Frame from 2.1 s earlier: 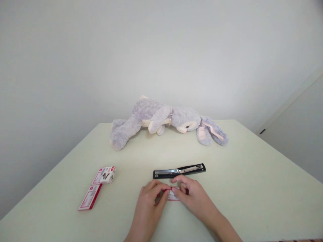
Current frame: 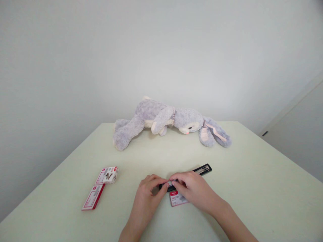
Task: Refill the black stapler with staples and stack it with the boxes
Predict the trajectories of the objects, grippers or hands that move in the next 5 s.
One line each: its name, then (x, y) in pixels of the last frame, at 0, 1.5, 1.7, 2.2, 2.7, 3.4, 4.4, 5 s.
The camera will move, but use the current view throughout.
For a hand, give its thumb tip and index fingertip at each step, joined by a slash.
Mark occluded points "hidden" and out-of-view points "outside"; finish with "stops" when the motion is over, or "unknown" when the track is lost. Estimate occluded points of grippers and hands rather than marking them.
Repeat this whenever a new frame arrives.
black stapler: (186, 176) (186, 177) (186, 177) (185, 176) (185, 177) (176, 181) (192, 191) (185, 191)
red and white staple box with sliding tray: (178, 198) (178, 198) (178, 198) (178, 198) (178, 198) (178, 198) (169, 197) (177, 199)
left hand: (167, 184)/(171, 183) (169, 188)/(171, 184) (169, 188)/(171, 184) (170, 189)/(171, 183) (165, 191)/(169, 182) (168, 192)/(171, 183) (169, 212)/(172, 181) (108, 185)/(102, 179)
right hand: (175, 182)/(171, 188) (175, 180)/(177, 187) (175, 180)/(177, 187) (176, 182)/(178, 188) (176, 183)/(176, 190) (178, 183)/(179, 179) (193, 183)/(189, 182) (187, 185)/(184, 183)

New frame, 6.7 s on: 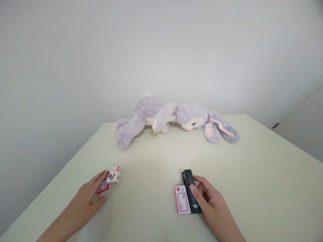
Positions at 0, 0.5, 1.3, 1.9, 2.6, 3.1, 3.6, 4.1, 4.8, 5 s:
black stapler: (191, 192) (191, 191) (191, 191) (191, 191) (207, 185) (233, 173) stops
white staple box with pink border: (183, 200) (183, 200) hidden hidden hidden (221, 183) stops
white staple box with pink border: (103, 183) (164, 199) (182, 198) (182, 196) (199, 191) (226, 179) stops
small white box with stapler picture: (115, 174) (115, 174) (115, 174) (166, 173) (193, 171) (216, 161) stops
left hand: (104, 191)/(107, 172) (156, 212)/(163, 183) (117, 176)/(115, 174) (165, 174)/(162, 170) (188, 190)/(195, 181) (220, 181)/(223, 176) (173, 186)/(176, 177) (172, 192)/(170, 173) stops
right hand: (193, 186)/(190, 181) (193, 186)/(190, 181) (196, 212)/(201, 184) (191, 213)/(186, 183) (208, 206)/(198, 187) (236, 191)/(227, 179) (239, 194)/(235, 180) (186, 202)/(180, 184) (183, 198)/(180, 176) (183, 199)/(180, 176)

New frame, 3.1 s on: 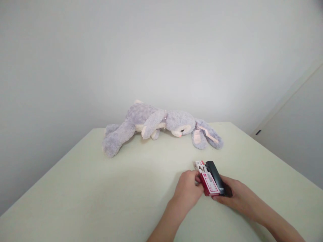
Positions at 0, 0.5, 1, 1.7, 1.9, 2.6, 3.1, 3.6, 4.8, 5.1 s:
left hand: (204, 186)/(207, 181) (159, 193)/(163, 183) (158, 199)/(157, 180) (158, 200)/(157, 180) (158, 200)/(157, 180) (158, 200)/(157, 180) (158, 200)/(158, 180) (159, 200)/(161, 180) stops
right hand: (218, 195)/(211, 184) (219, 198)/(217, 185) (171, 209)/(166, 191) (169, 206)/(167, 183) (168, 206)/(167, 182) (167, 204)/(167, 180) (167, 205)/(167, 181) stops

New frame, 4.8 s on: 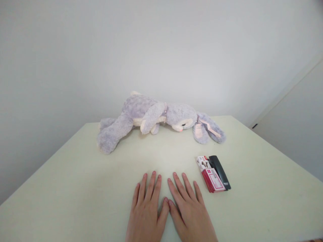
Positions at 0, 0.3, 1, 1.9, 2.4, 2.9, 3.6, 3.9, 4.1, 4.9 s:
black stapler: (220, 172) (220, 172) (220, 172) (220, 172) (220, 172) (220, 172) (220, 172) (220, 172) (220, 172) (174, 191)
white staple box with pink border: (213, 179) (213, 179) (213, 179) (213, 179) (213, 179) (213, 179) (213, 179) (213, 179) (213, 179) (164, 200)
small white box with stapler picture: (203, 163) (203, 163) (203, 163) (203, 163) (203, 163) (203, 163) (203, 163) (203, 163) (203, 163) (163, 179)
left hand: (162, 199)/(163, 178) (162, 199)/(162, 178) (162, 199)/(162, 178) (162, 200)/(163, 178) (162, 199)/(162, 178) (162, 199)/(163, 179) (162, 199)/(162, 178) (162, 198)/(162, 178) (165, 190)/(167, 178) (159, 180)/(165, 188)

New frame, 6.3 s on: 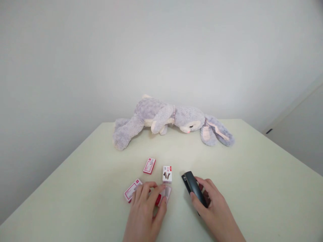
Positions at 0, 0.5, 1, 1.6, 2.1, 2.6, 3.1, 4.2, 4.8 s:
black stapler: (194, 190) (188, 190) (186, 187) (192, 187) (192, 187) (192, 187) (192, 187) (192, 187) (186, 187)
red and white staple box with sliding tray: (164, 196) (176, 208) (175, 210) (178, 211) (181, 209) (187, 209) (174, 210) (181, 209) (180, 209)
left hand: (160, 198)/(164, 185) (170, 220)/(176, 198) (167, 220)/(172, 200) (168, 218)/(175, 204) (165, 217)/(170, 204) (166, 217)/(171, 205) (165, 217)/(172, 201) (171, 208)/(170, 207) (179, 217)/(176, 197)
right hand: (193, 192)/(191, 179) (184, 194)/(180, 180) (203, 175)/(195, 173) (186, 205)/(189, 218) (191, 204)/(194, 212) (195, 197)/(195, 199) (169, 193)/(168, 193) (192, 206)/(195, 217) (195, 182)/(196, 180)

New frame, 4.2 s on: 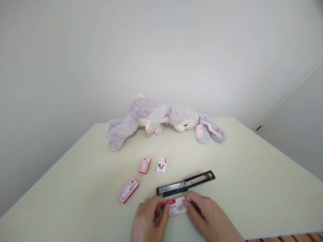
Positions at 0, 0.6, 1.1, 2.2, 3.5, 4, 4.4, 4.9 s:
black stapler: (186, 184) (181, 184) (171, 187) (182, 174) hidden (112, 182) stops
red and white staple box with sliding tray: (177, 206) (175, 206) (176, 209) (160, 191) (100, 194) (99, 191) stops
white staple box with pink border: (129, 190) (129, 190) (129, 190) hidden (92, 194) stops
white staple box with pink border: (144, 165) (144, 165) (144, 165) (151, 169) (95, 176) (99, 172) stops
small white box with stapler picture: (161, 165) (161, 165) (161, 165) (161, 165) (105, 173) (106, 171) stops
left hand: (167, 206)/(166, 205) (175, 214)/(171, 195) (172, 216)/(172, 201) (161, 190)/(156, 176) (95, 184)/(97, 171) (169, 191)/(169, 172) unknown
right hand: (187, 203)/(190, 213) (189, 179)/(191, 177) (172, 186)/(170, 182) (181, 169)/(183, 169) unknown

